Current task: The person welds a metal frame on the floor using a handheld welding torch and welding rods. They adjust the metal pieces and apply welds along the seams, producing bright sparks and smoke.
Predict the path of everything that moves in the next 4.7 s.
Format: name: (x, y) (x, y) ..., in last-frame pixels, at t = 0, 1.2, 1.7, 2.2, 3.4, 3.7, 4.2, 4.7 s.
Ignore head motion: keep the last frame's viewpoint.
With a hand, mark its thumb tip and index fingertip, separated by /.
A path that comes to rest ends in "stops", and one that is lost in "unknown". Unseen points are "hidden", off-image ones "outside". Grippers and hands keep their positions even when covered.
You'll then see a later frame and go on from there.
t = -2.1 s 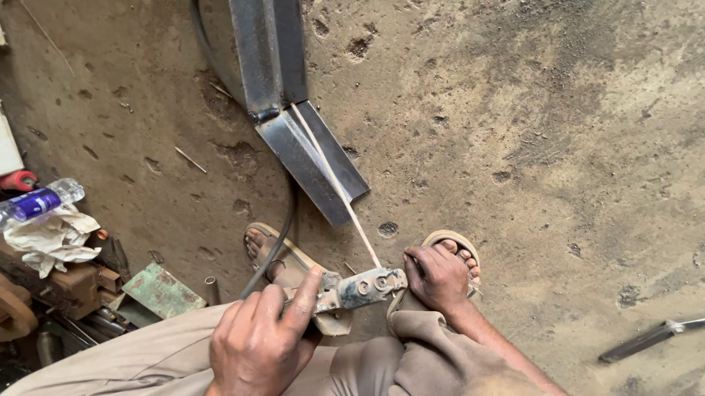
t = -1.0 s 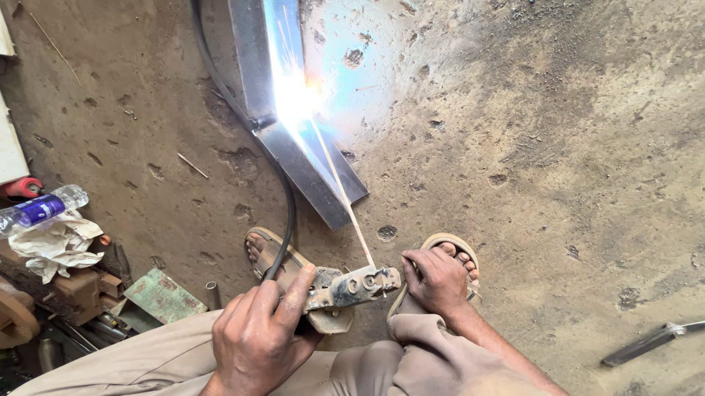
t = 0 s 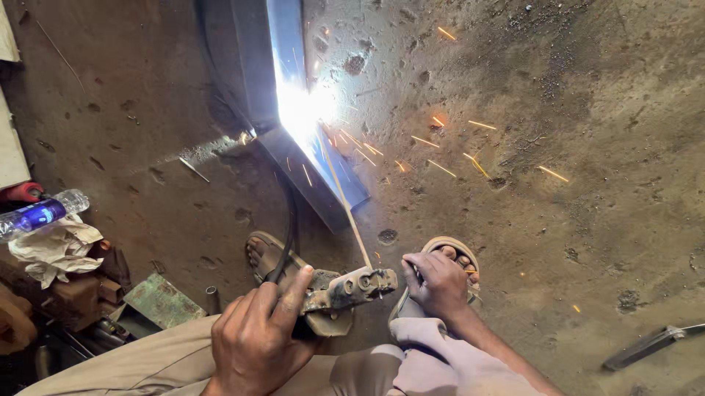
welding electrode holder with rod: (328, 294) (320, 291) (317, 289) (315, 291) (311, 284) (310, 281) (310, 277) (309, 275)
left hand: (299, 329)/(305, 265) (310, 315)/(297, 260) (295, 321)/(294, 257) (306, 314)/(290, 260) (295, 312)/(284, 256) (288, 313)/(283, 254) (291, 312)/(282, 250) (304, 310)/(282, 248)

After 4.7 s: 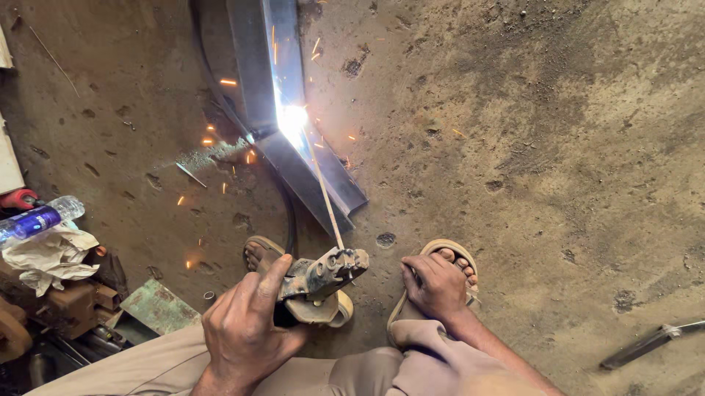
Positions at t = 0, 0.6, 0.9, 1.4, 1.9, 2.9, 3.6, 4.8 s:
left hand: (304, 316)/(282, 254) (311, 307)/(281, 255) (317, 306)/(282, 252) (327, 309)/(283, 250) (316, 306)/(281, 253) (328, 307)/(282, 247) (332, 306)/(280, 245) (330, 301)/(278, 246)

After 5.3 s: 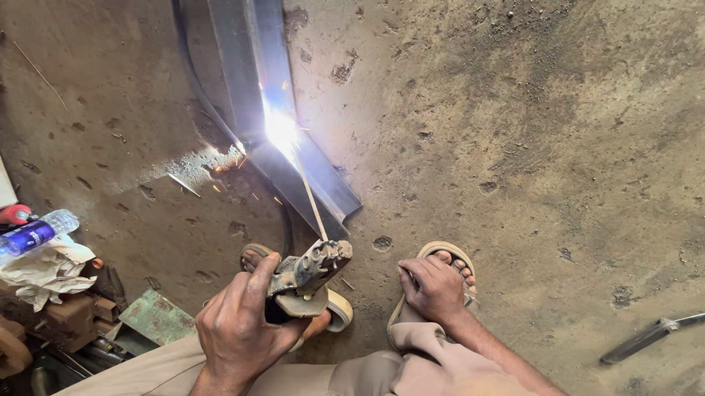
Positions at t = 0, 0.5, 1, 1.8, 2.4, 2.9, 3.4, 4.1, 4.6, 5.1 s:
welding electrode holder with rod: (300, 276) (300, 273) (301, 273) (296, 270) (297, 269) (296, 267) (296, 266) (296, 262) stops
left hand: (327, 313)/(272, 253) (328, 313)/(273, 250) (327, 312)/(272, 250) (323, 306)/(267, 248) (322, 305)/(269, 247) (313, 296)/(267, 245) (308, 295)/(268, 243) (306, 289)/(268, 240) stops

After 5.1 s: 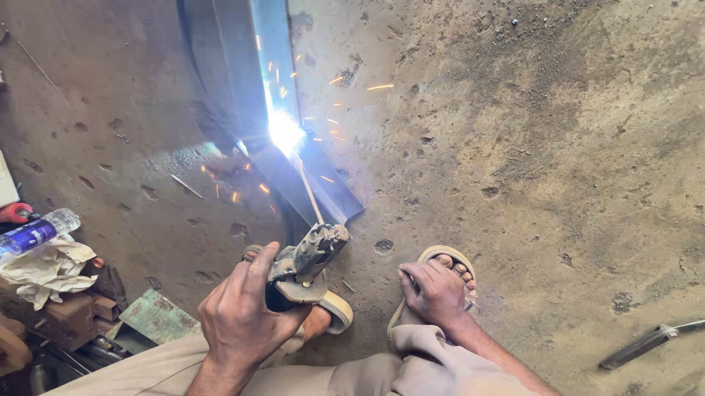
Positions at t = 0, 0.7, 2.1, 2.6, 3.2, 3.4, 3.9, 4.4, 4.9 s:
welding electrode holder with rod: (300, 264) (301, 262) (298, 259) (299, 255) (299, 254) stops
left hand: (305, 293)/(271, 243) (305, 291)/(272, 240) (307, 284)/(270, 239) (304, 284)/(271, 234) (302, 284)/(271, 235) (301, 281)/(272, 236) (304, 282)/(273, 231) stops

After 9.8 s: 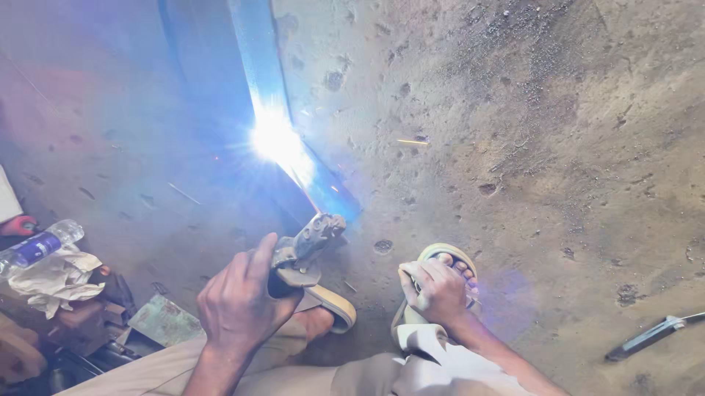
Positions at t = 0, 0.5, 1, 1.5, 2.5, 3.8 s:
welding electrode holder with rod: (297, 251) (297, 247) (296, 247) (296, 245) (295, 248) (133, 279)
left hand: (293, 282)/(271, 232) (293, 277)/(271, 229) (294, 272)/(269, 228) (292, 274)/(270, 227) (294, 274)/(271, 228) (161, 300)/(128, 276)

